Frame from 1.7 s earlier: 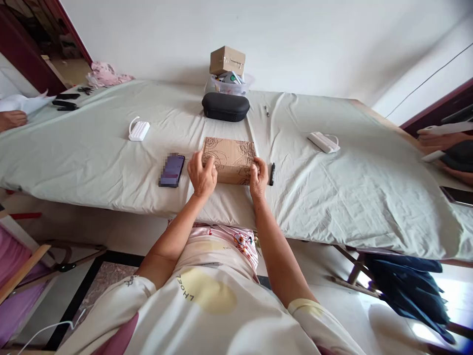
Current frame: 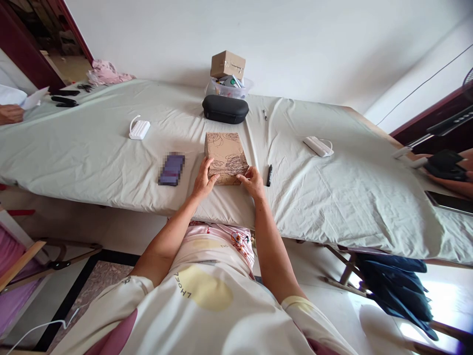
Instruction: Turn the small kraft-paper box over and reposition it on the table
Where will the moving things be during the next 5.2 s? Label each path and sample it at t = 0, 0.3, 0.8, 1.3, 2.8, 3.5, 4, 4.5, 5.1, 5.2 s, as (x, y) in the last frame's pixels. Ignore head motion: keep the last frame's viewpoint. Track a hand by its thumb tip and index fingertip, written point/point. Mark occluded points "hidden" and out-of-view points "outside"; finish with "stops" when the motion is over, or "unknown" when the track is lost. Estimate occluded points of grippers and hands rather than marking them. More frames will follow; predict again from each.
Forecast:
left hand: (218, 174)/(213, 159) (216, 172)/(207, 155) (222, 183)/(210, 162) (215, 174)/(207, 162) unknown
right hand: (235, 173)/(245, 174) (229, 182)/(239, 175) (230, 183)/(238, 173) (231, 175)/(239, 163) (247, 168)/(247, 161) (228, 177)/(222, 170) (262, 165)/(260, 162) (249, 174)/(250, 171) (252, 169)/(260, 161) (257, 169)/(264, 162)

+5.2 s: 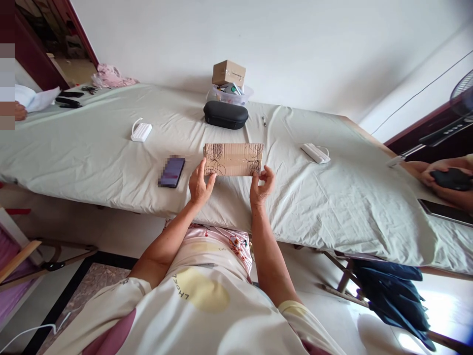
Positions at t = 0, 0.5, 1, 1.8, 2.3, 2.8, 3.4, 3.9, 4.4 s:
left hand: (214, 172)/(205, 159) (215, 168)/(218, 160) (231, 179)/(242, 164) (236, 180)/(248, 164) (229, 179)/(238, 169) (223, 176)/(228, 167) (203, 170)/(192, 158) (204, 177)/(195, 162) (206, 177)/(197, 162)
right hand: (256, 173)/(262, 167) (255, 173)/(257, 166) (254, 175)/(257, 167) (254, 175)/(257, 165) (253, 171)/(251, 173) (246, 171)/(244, 177) (244, 174)/(245, 178) (241, 179)/(244, 178) (238, 181)/(245, 179)

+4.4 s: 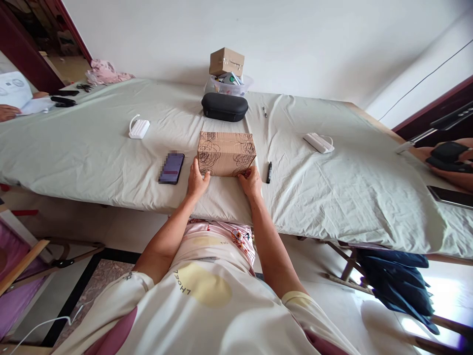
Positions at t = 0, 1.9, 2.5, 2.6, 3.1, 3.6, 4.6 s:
left hand: (207, 173)/(196, 157) (207, 172)/(197, 160) (206, 171)/(198, 159) (206, 172)/(198, 160) (209, 170)/(198, 158) (217, 167)/(220, 152) (207, 158)/(203, 146)
right hand: (239, 175)/(246, 172) (253, 165)/(251, 175) (251, 163)/(250, 172) (251, 163)/(250, 171) (246, 167)/(252, 154) stops

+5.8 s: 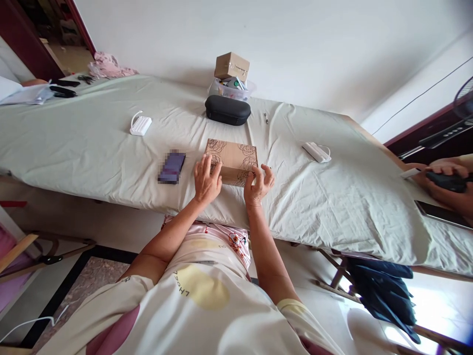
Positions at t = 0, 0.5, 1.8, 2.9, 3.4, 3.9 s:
left hand: (219, 176)/(221, 164) (220, 178)/(226, 166) (221, 172)/(209, 156) (220, 176)/(219, 161) (219, 176)/(216, 158) (219, 178)/(213, 157)
right hand: (251, 173)/(249, 168) (247, 174)/(243, 166) (229, 182)/(231, 174) (252, 173)/(252, 165) (247, 172)/(249, 167) (237, 175)/(243, 170)

